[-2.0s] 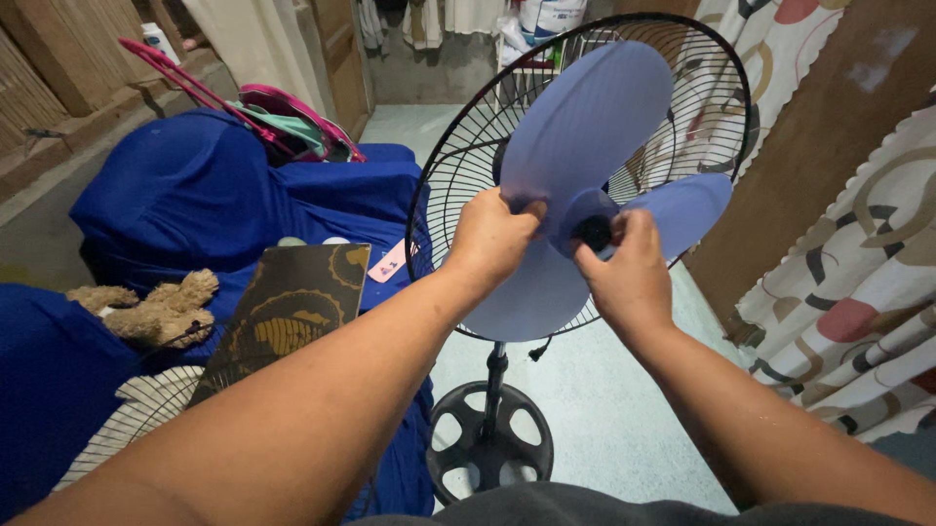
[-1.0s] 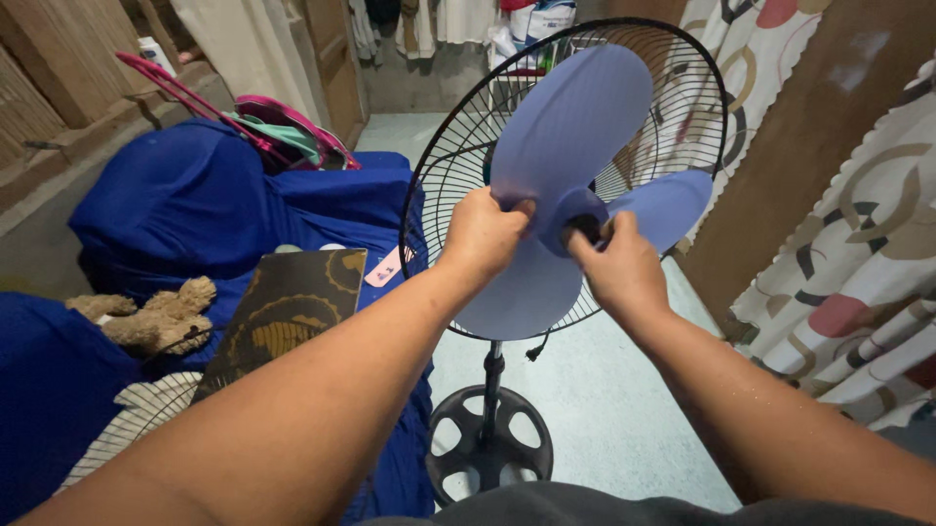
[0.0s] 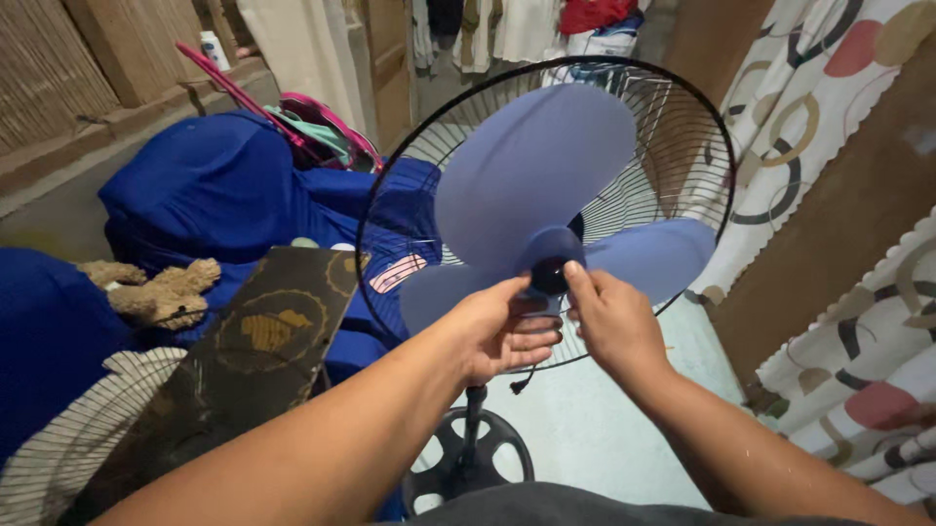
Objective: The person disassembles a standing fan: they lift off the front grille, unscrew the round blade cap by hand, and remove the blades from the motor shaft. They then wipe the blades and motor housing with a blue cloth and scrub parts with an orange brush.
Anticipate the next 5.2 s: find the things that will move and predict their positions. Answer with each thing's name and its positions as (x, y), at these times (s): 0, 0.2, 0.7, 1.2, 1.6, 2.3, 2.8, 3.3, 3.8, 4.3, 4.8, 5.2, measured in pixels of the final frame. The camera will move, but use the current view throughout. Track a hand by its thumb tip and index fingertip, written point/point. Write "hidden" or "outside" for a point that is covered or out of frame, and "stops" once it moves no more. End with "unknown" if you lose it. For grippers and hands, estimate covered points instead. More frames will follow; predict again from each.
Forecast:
left hand: (525, 277)/(546, 306) (525, 272)/(557, 299) (516, 271)/(551, 298) (524, 267)/(553, 299) (522, 262)/(559, 298) (513, 268)/(554, 294) (514, 264)/(558, 294) (518, 265)/(556, 291) (527, 263)/(556, 297) (512, 266)/(537, 275) (506, 272)/(528, 283) (516, 263)/(551, 282)
right hand: (569, 267)/(581, 299) (570, 296)/(570, 265) (570, 318)/(561, 276) (571, 308)/(568, 283) (570, 309)/(566, 275) (572, 314)/(566, 275) (571, 308)/(567, 277) (575, 308)/(566, 278) (576, 299)/(571, 272) (571, 300)/(568, 270) (543, 289)/(572, 284) (558, 278)/(572, 264)

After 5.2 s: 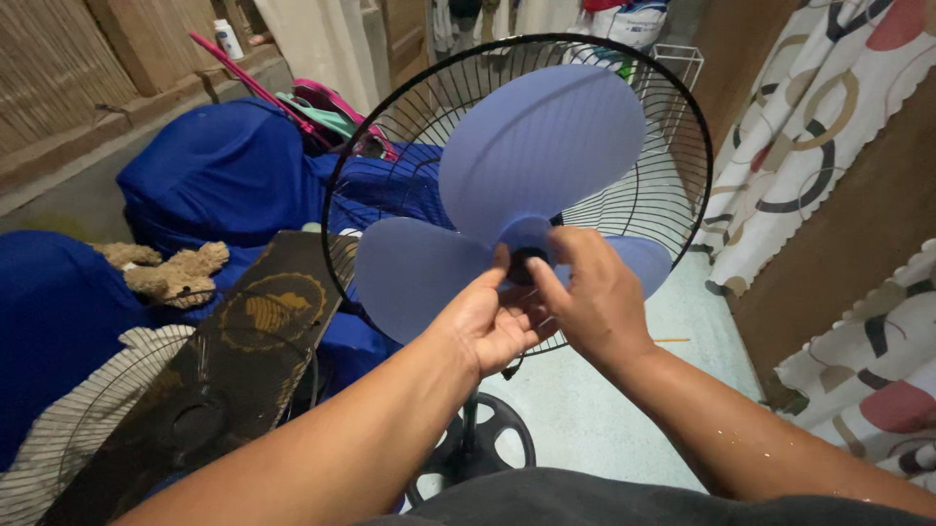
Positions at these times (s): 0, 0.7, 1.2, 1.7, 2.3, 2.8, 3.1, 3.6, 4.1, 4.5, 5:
round black blade cap: (525, 266) (527, 266) (524, 266) (523, 270) (529, 270) (537, 267) (512, 314) (351, 382) hidden hidden hidden
left hand: (500, 248)/(538, 268) (496, 247)/(540, 267) (496, 247)/(537, 266) (512, 248)/(528, 263) (511, 250)/(544, 277) (519, 251)/(546, 288) (515, 274)/(527, 312) (342, 377)/(353, 375) (231, 473)/(226, 469) (257, 429)/(248, 410) (476, 269)/(459, 205)
right hand: (535, 263)/(551, 249) (556, 277)/(554, 258) (554, 282)/(553, 255) (551, 277)/(554, 260) (517, 290)/(553, 254) (558, 254)/(552, 288) (527, 302)/(532, 319) (426, 353)/(433, 344) (380, 375)/(390, 382) (519, 308)/(530, 302) (544, 275)/(572, 242)

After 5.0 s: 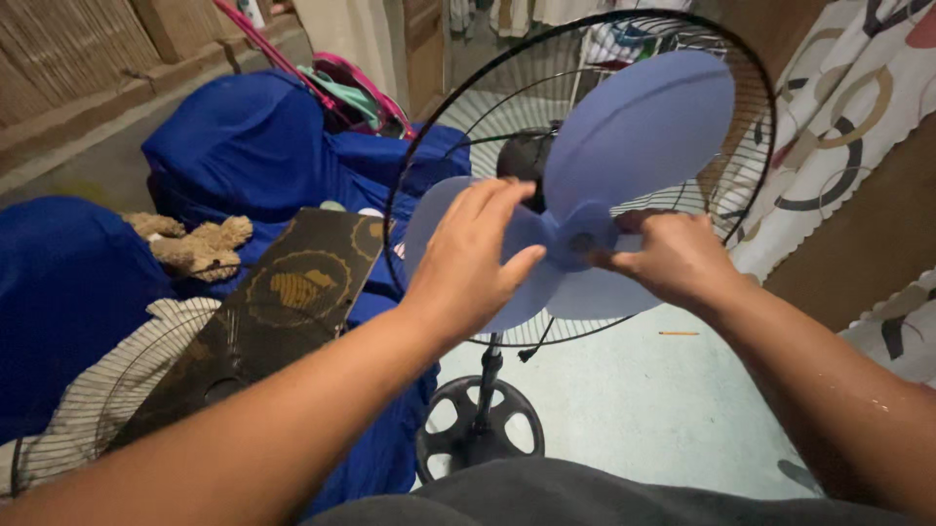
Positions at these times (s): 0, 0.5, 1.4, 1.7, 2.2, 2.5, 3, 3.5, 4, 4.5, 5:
blue three-blade fan propeller: (581, 237) (566, 237) (567, 240) (564, 239) (567, 241) (568, 240) (570, 244) (566, 243) (563, 245) stops
left hand: (538, 252)/(526, 187) (559, 185)/(545, 180) (548, 192)/(535, 187) (550, 189)/(539, 183) (551, 195)/(539, 191) (553, 197)/(542, 192) (567, 197)/(562, 183) (558, 218)/(548, 192) (554, 205)/(551, 200) (558, 269)/(530, 207) (561, 253)/(536, 204)
right hand: (591, 261)/(617, 230) (571, 260)/(597, 242) (570, 262)/(606, 254) (563, 258)/(604, 254) (565, 265)/(607, 256) (568, 268)/(600, 235) (571, 265)/(601, 237) (568, 264)/(595, 245) (563, 265)/(600, 262) (594, 273)/(590, 257) (595, 272)/(587, 265)

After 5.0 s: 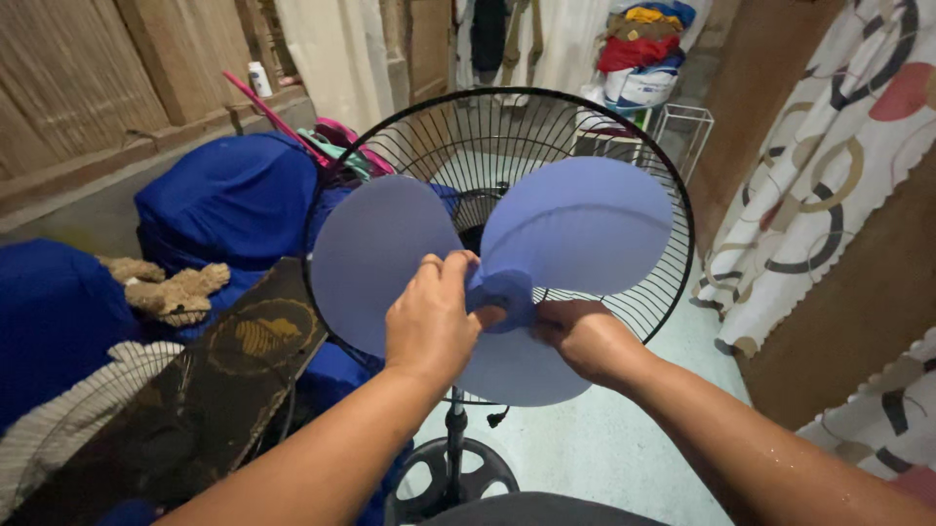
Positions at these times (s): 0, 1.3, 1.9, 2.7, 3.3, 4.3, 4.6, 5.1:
blue three-blade fan propeller: (500, 298) (477, 383) (266, 481) (149, 439) (140, 438) (116, 427) stops
black grille locking nut: hidden hidden (489, 279) (489, 279) (489, 279) (501, 270) stops
left hand: (496, 312)/(470, 263) (472, 371)/(441, 348) (238, 496)/(177, 465) outside (68, 501)/outside (371, 244)/(384, 212) (364, 248)/(388, 217) (364, 253)/(390, 222)
right hand: (539, 332)/(535, 325) (528, 419)/(527, 415) (341, 473)/(342, 461) (286, 423)/(300, 410) (362, 468)/(376, 476) (527, 252)/(503, 302) (517, 250)/(508, 296) (516, 251)/(511, 289)

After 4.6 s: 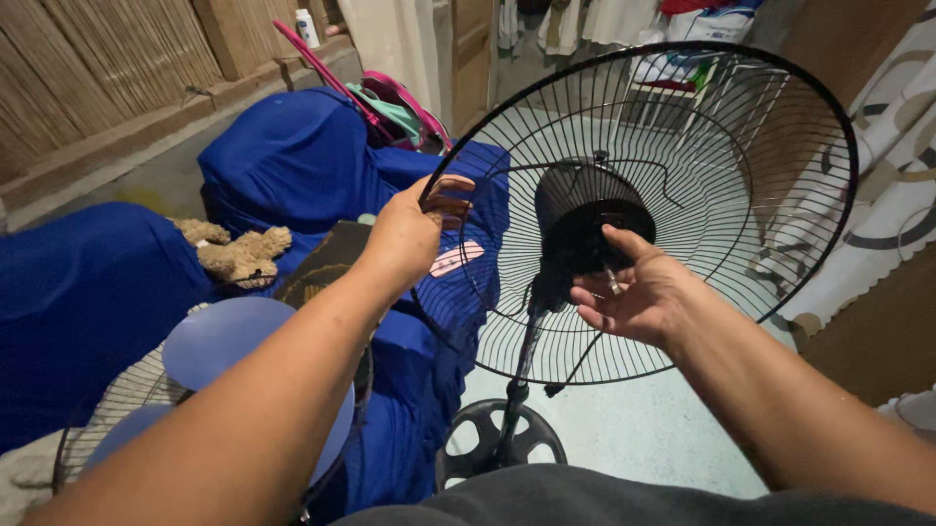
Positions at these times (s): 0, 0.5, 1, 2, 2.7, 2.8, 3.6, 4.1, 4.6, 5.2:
left hand: (443, 221)/(469, 188) (444, 227)/(472, 194) (445, 229)/(477, 197) (444, 231)/(476, 200) (445, 233)/(476, 200) (444, 230)/(475, 199) (442, 234)/(473, 200) (442, 233)/(470, 200) (439, 229)/(468, 198) (481, 344)/(447, 335)
right hand: (608, 227)/(590, 275) (608, 229)/(594, 267) (599, 236)/(594, 271) (591, 252)/(613, 258) (633, 248)/(639, 234) (631, 253)/(635, 240) (634, 276)/(627, 267) (642, 281)/(630, 261) (633, 273)/(625, 253) (627, 277)/(623, 252)

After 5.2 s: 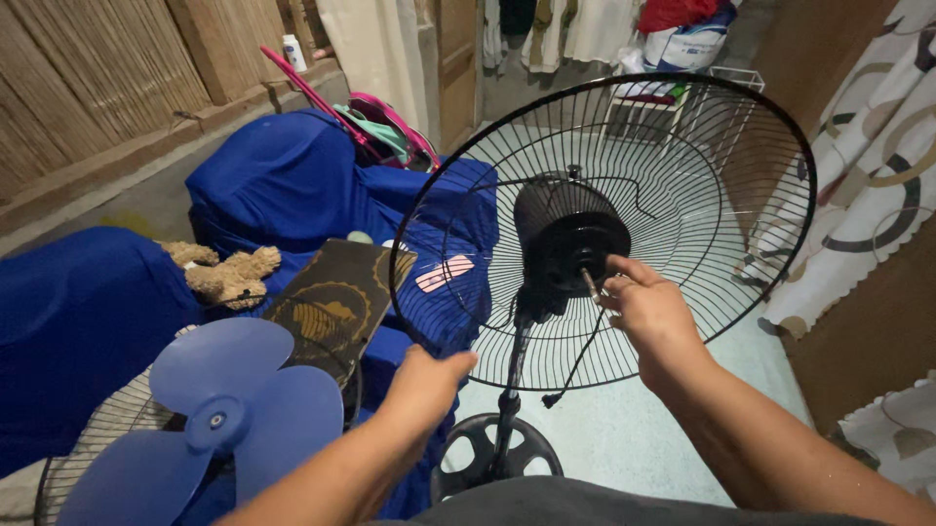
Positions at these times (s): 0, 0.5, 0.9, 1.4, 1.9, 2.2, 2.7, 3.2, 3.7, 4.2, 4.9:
black grille locking nut: (582, 262) (571, 269) (562, 258) (557, 255) (545, 256) stops
black standing fan with rear wire grille: (572, 234) (572, 234) (572, 234) (544, 229) stops
left hand: (469, 356)/(436, 348) (576, 254)/(556, 297) (553, 249)/(562, 282) (556, 241)/(543, 266) (531, 253)/(546, 287) (533, 242)/(558, 280) (553, 238)/(548, 273) (515, 259)/(558, 284) (536, 265)/(548, 287) (534, 278)/(576, 278) (518, 266)/(561, 276)
right hand: (609, 284)/(605, 260) (597, 279)/(579, 255) (649, 288)/(636, 292) (690, 298)/(689, 300) (697, 267)/(681, 279) (698, 266)/(685, 276) (704, 258)/(689, 270) (709, 255)/(696, 264) (707, 257)/(695, 268) (711, 250)/(699, 260) (713, 241)/(701, 250)

